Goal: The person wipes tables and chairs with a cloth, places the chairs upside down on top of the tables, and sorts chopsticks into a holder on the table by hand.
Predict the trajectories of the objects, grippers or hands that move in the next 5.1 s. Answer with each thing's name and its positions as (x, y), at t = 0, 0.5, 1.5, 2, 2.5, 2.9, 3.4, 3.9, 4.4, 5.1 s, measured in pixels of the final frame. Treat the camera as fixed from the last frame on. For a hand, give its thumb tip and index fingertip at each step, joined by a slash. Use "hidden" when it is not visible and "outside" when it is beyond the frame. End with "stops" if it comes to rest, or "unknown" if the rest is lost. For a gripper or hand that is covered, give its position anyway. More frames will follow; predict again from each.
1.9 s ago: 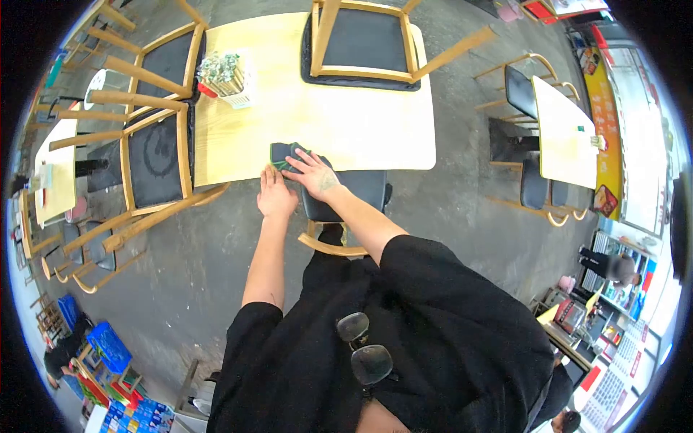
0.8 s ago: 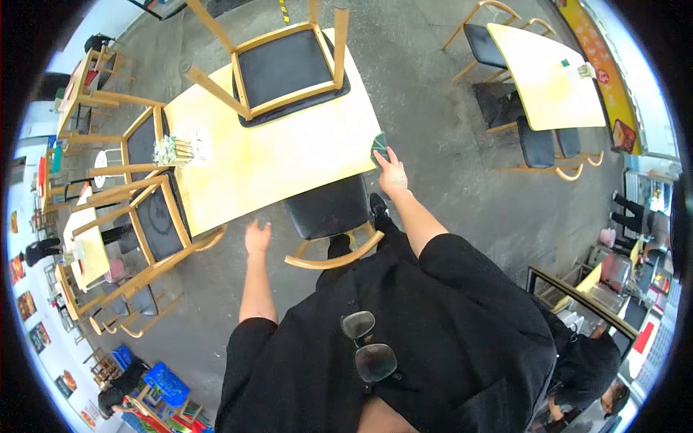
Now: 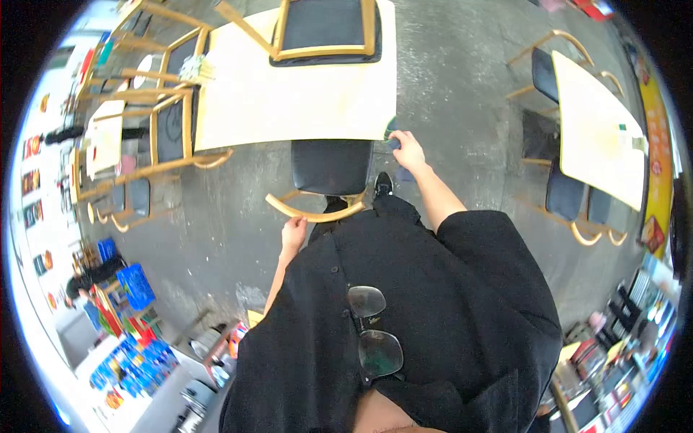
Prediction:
dark grey cloth with green trim: (394, 136) (430, 211) (359, 220) (345, 220) (330, 211) (333, 208) (282, 198) (353, 204) (341, 215) (344, 209)
wooden chair with black seat: (330, 170) (330, 170) (322, 166) (321, 167) (319, 167) (319, 167) (318, 167) (327, 162) (328, 175) (323, 191)
left hand: (305, 219)/(303, 219) (303, 231)/(302, 233) (295, 226)/(287, 214) (287, 227)/(284, 210) (282, 229)/(284, 212) (281, 232)/(283, 212) (278, 231)/(275, 208) (280, 219)/(260, 212) (291, 208)/(291, 212) (273, 222)/(272, 227)
right hand: (397, 150)/(392, 138) (426, 201)/(426, 194) (354, 213)/(349, 199) (337, 210)/(339, 194) (340, 227)/(324, 211) (347, 221)/(330, 208) (287, 215)/(278, 197) (358, 206)/(353, 202) (350, 229)/(346, 224) (331, 207)/(343, 194)

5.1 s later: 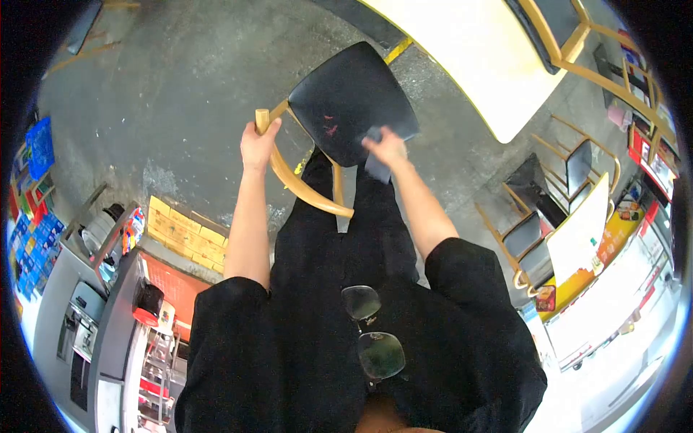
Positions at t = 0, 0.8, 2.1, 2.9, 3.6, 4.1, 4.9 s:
dark grey cloth with green trim: (377, 155) (336, 110) (399, 134) (400, 138) (391, 32) outside outside
wooden chair with black seat: (349, 108) (340, 105) (352, 102) (365, 107) (352, 111) (355, 109) (406, 130)
left hand: (272, 123)/(264, 128) (271, 115)/(262, 123) (274, 116)/(265, 123) (273, 114)/(260, 119) (278, 137)/(273, 136) (286, 119)/(285, 124) (314, 164)/(309, 160)
right hand: (364, 143)/(382, 132) (321, 116)/(306, 105) (412, 141)/(393, 136) (403, 150)/(399, 141) (410, 8)/outside (329, 146)/(342, 131) (375, 135)/(388, 139)

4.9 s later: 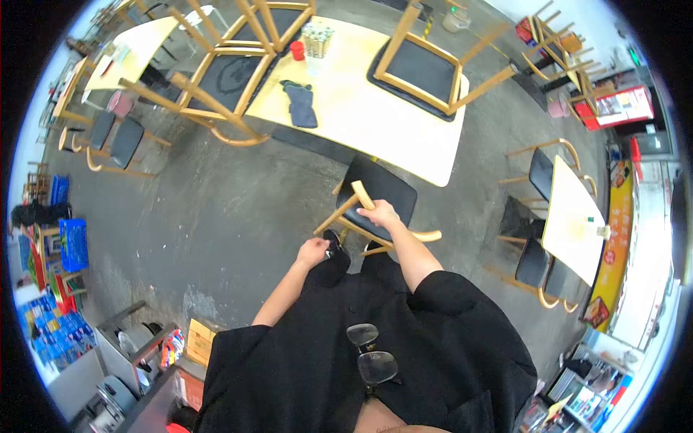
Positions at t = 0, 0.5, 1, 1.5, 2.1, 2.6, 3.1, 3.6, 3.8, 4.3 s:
wooden chair with black seat: (376, 204) (321, 202) (231, 219) (296, 171) (419, 184) (441, 179) (424, 154) (408, 138) (409, 136) (407, 132)
left hand: (328, 241)/(325, 243) (291, 263)/(294, 268) (232, 293)/(243, 298) (199, 289)/(219, 296) (358, 210)/(357, 230) (396, 188)/(390, 205) (371, 168)/(367, 178) (362, 156)/(357, 160) (367, 160)/(361, 160) (368, 154)/(362, 152)
right hand: (359, 211)/(369, 214) (325, 232)/(335, 224) (374, 239)/(367, 240) (418, 233)/(407, 230) (470, 257)/(463, 229) (470, 252)/(468, 236) (454, 225)/(454, 210) (441, 202)/(438, 193) stops

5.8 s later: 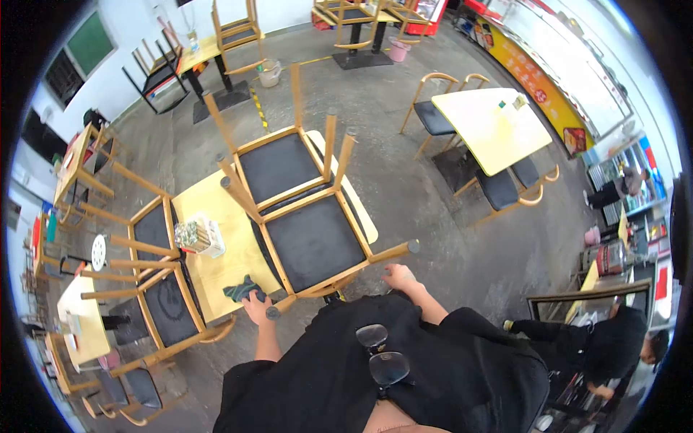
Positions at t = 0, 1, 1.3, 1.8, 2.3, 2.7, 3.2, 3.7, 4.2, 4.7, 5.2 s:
dark grey cloth with green trim: (245, 290) hidden hidden hidden (445, 206) (458, 218) (503, 206) (524, 190) (539, 184) (540, 187) (553, 182)
left hand: (266, 298)/(256, 291) (346, 322)/(338, 323) (380, 299)/(374, 298) (407, 260)/(397, 259) (453, 203)/(448, 201) (468, 211)/(462, 211) (512, 203)/(508, 198) (531, 189)/(528, 185) (545, 182)/(541, 179) (548, 184)/(543, 182) (559, 181)/(555, 176)
right hand: (382, 278)/(386, 268) (453, 283)/(455, 278) (460, 281)/(461, 278) (490, 258)/(491, 258) (509, 232)/(508, 233) (524, 229)/(522, 231) (548, 233)/(546, 235) (556, 214)/(554, 215) (558, 194)/(556, 197) (552, 181)/(549, 187) (547, 179)/(545, 181)

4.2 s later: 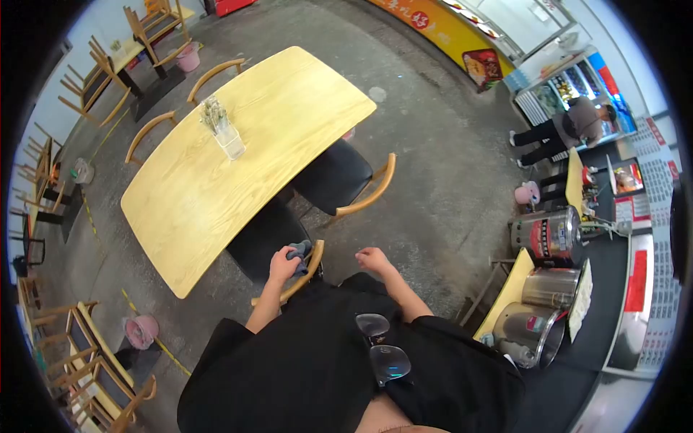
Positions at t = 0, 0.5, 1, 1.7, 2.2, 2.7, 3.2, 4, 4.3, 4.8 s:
dark grey cloth with green trim: (299, 254) (293, 268) (327, 247) (328, 207) (328, 161) (318, 155) (294, 125) stops
wooden chair with black seat: (338, 179) (338, 179) (340, 180) (360, 170) (362, 153) stops
wooden chair with black seat: (265, 242) (265, 242) (265, 242) (265, 242) (265, 242) (265, 242) (265, 242) (278, 250) (288, 258) (282, 264)
left hand: (298, 259)/(295, 250) (298, 266)/(291, 261) (336, 244)/(326, 235) (341, 210)/(332, 200) (330, 168)/(331, 167) (324, 158)/(310, 146) (296, 274)/(295, 277) (305, 285)/(305, 287) (317, 304)/(316, 308) (316, 308)/(317, 307)
right hand: (355, 255)/(357, 256) (368, 204)/(370, 211) (369, 193)/(369, 195) (398, 184)/(398, 188) (333, 152)/(332, 152) (317, 141)/(317, 135) (322, 154)/(329, 138) (350, 179)/(351, 175) (363, 186)/(363, 183) (357, 188)/(359, 189)

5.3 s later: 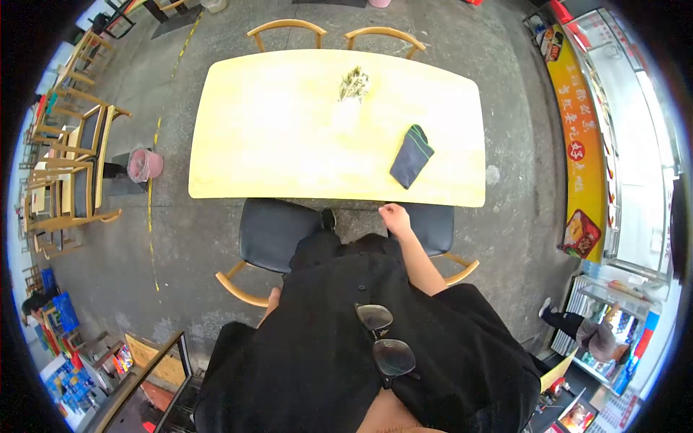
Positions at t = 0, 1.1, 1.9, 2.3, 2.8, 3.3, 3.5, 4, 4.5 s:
wooden chair with black seat: (273, 238) (283, 192) (283, 192) hidden hidden hidden hidden hidden hidden
white holder with chopsticks: (350, 103) (348, 105) (337, 129) (325, 137) (309, 143) (300, 147) (300, 147) (303, 146) (314, 149)
left hand: (280, 287)/(281, 288) (292, 193)/(287, 192) (343, 149)/(323, 130) (311, 155)/(308, 130) (303, 154)/(300, 131) (302, 146)/(302, 134) (301, 148)/(302, 134) (302, 155)/(300, 133) (303, 157)/(299, 137)
right hand: (380, 209)/(384, 209) (352, 135)/(354, 124) (364, 146)/(368, 132) (337, 148)/(344, 115) (308, 153)/(324, 104) (292, 136)/(296, 132) (292, 136)/(297, 133) (293, 131)/(299, 124) (292, 128)/(302, 124)

